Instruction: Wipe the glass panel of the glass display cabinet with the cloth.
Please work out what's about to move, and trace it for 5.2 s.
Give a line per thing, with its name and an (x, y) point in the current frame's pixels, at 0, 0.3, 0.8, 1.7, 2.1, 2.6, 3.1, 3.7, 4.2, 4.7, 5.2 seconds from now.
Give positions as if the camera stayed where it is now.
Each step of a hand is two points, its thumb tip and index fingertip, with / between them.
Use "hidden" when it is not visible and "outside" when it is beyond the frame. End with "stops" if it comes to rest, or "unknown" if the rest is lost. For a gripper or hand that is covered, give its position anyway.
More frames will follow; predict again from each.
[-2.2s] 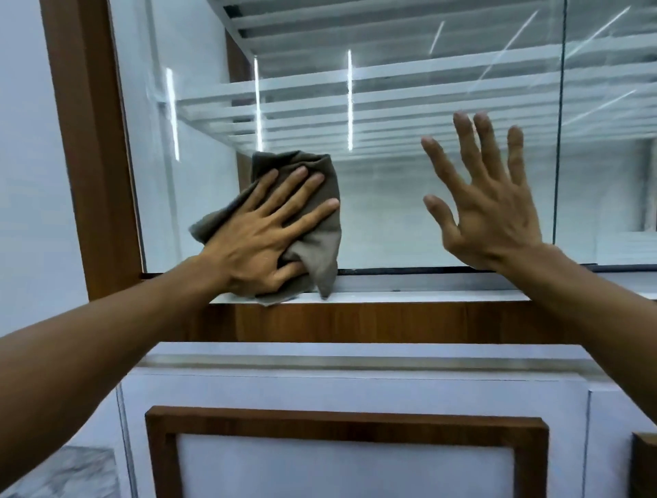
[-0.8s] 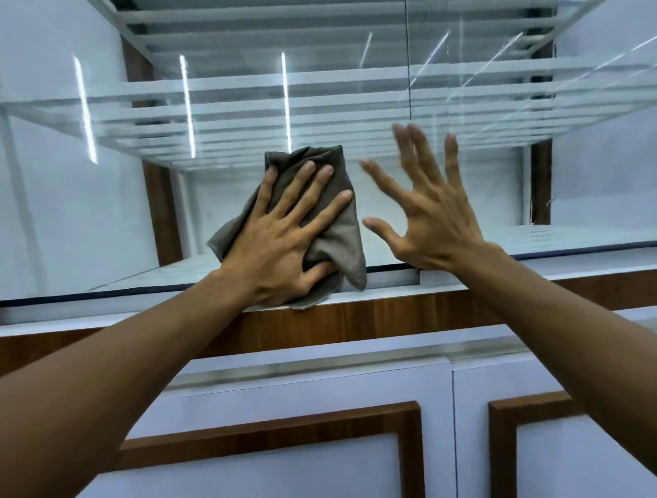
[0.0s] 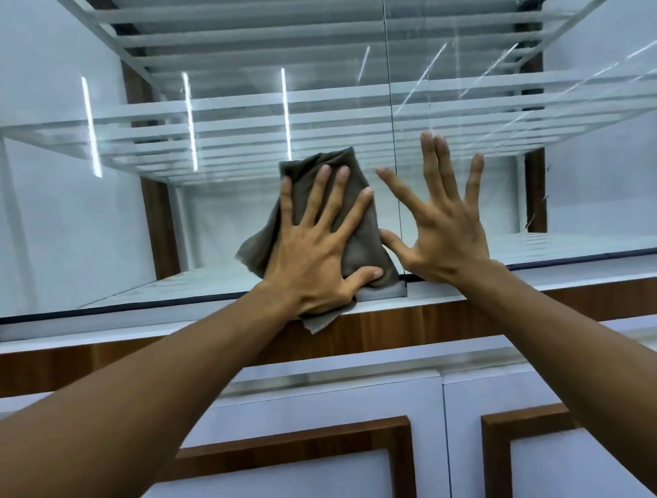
grey cleaning cloth: (320, 234) (308, 241) (317, 118) outside outside outside outside outside outside outside outside
left hand: (380, 265)/(364, 184) (358, 269)/(356, 195) (371, 129)/(370, 53) outside outside outside outside outside outside outside outside
right hand: (377, 223)/(384, 159) (376, 224)/(392, 157) (403, 107)/(409, 47) outside outside outside outside outside outside outside outside

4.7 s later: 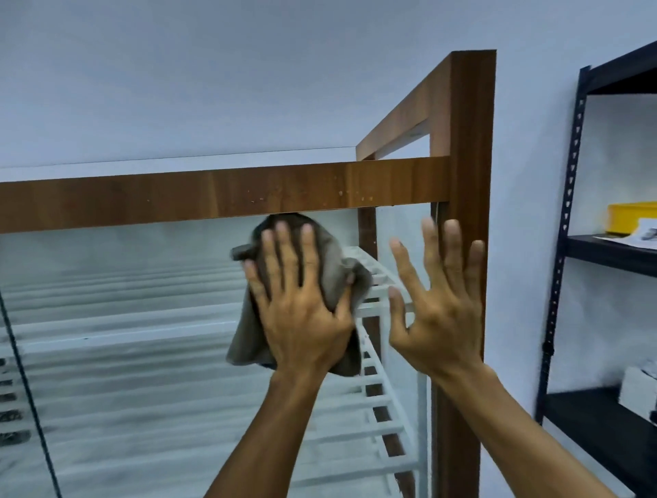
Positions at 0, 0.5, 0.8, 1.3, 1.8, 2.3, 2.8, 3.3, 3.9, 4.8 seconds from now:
grey cleaning cloth: (298, 295) (371, 289) (388, 285) (382, 287) (219, 310) (162, 324) (62, 340) outside (18, 329) (15, 401)
left hand: (342, 268)/(295, 226) (421, 279)/(397, 220) (437, 275)/(421, 214) (434, 283)/(423, 222) (256, 274)/(197, 239) (217, 308)/(180, 255) (119, 311)/(69, 265) (26, 293)/outside (78, 303)/(29, 256) (69, 366)/(12, 326)
right hand: (395, 279)/(408, 230) (452, 261)/(464, 214) (457, 260)/(462, 217) (456, 271)/(464, 227) (326, 283)/(335, 235) (259, 291)/(264, 243) (168, 323)/(171, 272) (125, 327)/(103, 272) (128, 328)/(106, 275) (129, 358)/(108, 312)

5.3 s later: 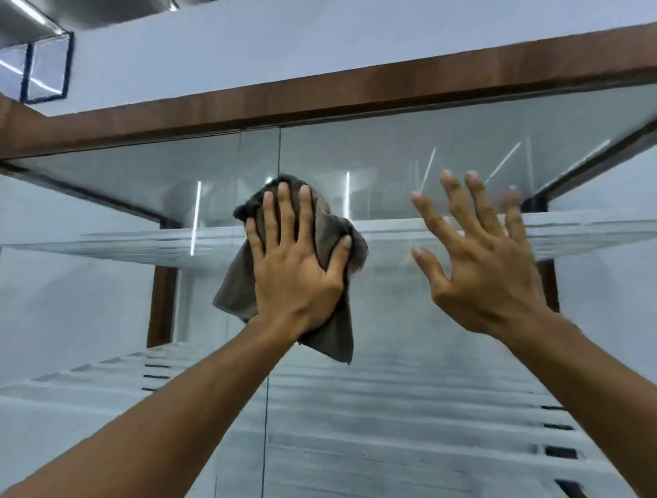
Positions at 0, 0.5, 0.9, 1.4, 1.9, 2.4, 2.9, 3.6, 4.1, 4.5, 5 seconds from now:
grey cleaning cloth: (295, 269) (303, 301) (429, 324) (464, 308) (517, 312) (544, 324) (586, 347) (633, 263) outside outside outside
left hand: (342, 239)/(302, 187) (356, 269)/(318, 218) (510, 326)/(488, 241) (559, 313)/(527, 225) (629, 325)/(597, 234) outside/(631, 245) outside outside outside outside outside
right hand: (416, 248)/(419, 192) (529, 333)/(535, 253) (530, 328)/(552, 247) outside (655, 340)/outside outside outside outside outside outside outside

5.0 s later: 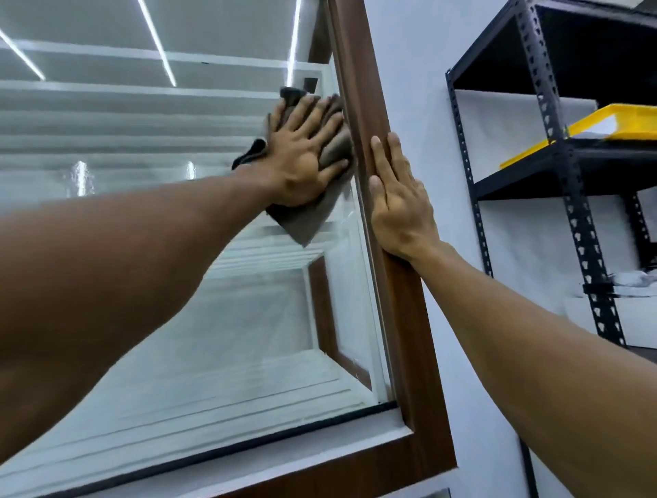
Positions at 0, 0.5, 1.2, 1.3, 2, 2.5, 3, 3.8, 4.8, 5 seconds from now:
grey cleaning cloth: (301, 164) (312, 192) (315, 205) (315, 205) (312, 224) (321, 239) (330, 302) (304, 321) (25, 256) outside
left hand: (347, 158)/(334, 110) (360, 196)/(348, 137) (369, 190)/(352, 145) (370, 192)/(352, 145) (362, 211)/(345, 156) (367, 224)/(350, 171) (379, 285)/(359, 230) (351, 320)/(345, 257) (87, 224)/(40, 161) (75, 291)/(27, 206)
right hand: (374, 175)/(375, 136) (384, 204)/(385, 165) (385, 213)/(388, 175) (384, 213)/(387, 175) (390, 240)/(392, 199) (391, 267)/(392, 223) (400, 304)/(397, 261) (403, 315)/(402, 269) (212, 277)/(217, 228) (210, 275)/(212, 224)

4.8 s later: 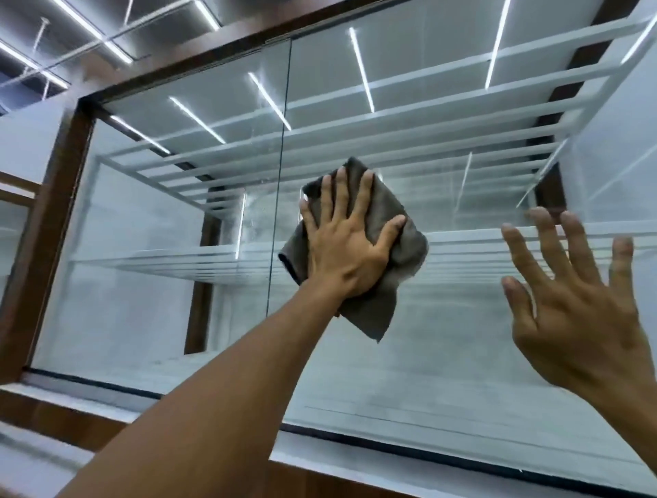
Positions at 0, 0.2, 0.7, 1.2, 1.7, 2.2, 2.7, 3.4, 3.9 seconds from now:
grey cleaning cloth: (354, 246) (341, 282) (304, 269) (276, 277) (310, 275) (315, 294) (351, 181) (409, 172) (474, 191)
left hand: (399, 222)/(367, 173) (394, 277)/(363, 207) (341, 241)/(302, 198) (307, 243)/(265, 207) (354, 268)/(329, 214) (366, 275)/(332, 220) (397, 144)/(355, 113) (472, 133)/(426, 93) (548, 156)/(501, 108)
right hand: (514, 279)/(517, 226) (515, 276)/(515, 222) (440, 278)/(453, 224) (380, 258)/(387, 212) (382, 259)/(386, 213) (444, 243)/(449, 194) (449, 241)/(471, 185) (561, 206)/(577, 146) (573, 211)/(578, 153)

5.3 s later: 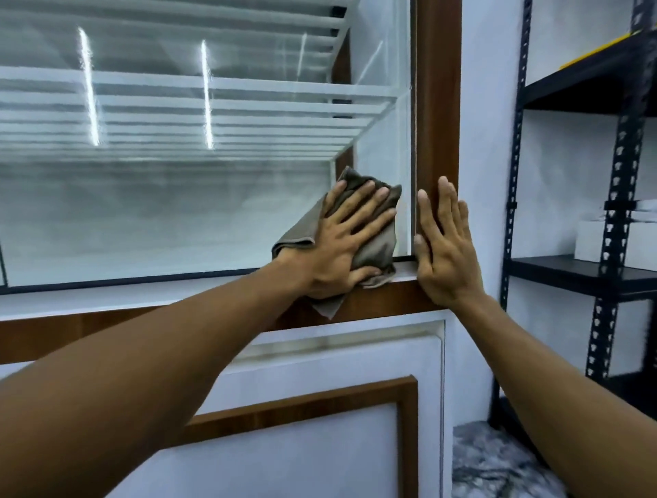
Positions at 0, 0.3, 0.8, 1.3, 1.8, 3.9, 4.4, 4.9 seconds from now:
grey cleaning cloth: (344, 239) (355, 237) (151, 243) (187, 104) outside hidden outside outside
left hand: (380, 257)/(386, 198) (391, 248)/(388, 193) (202, 255)/(197, 195) (242, 92)/(226, 22) outside unknown
right hand: (422, 234)/(419, 190) (416, 233)/(426, 191) (247, 214)/(251, 158) (261, 77)/(259, 13) outside unknown

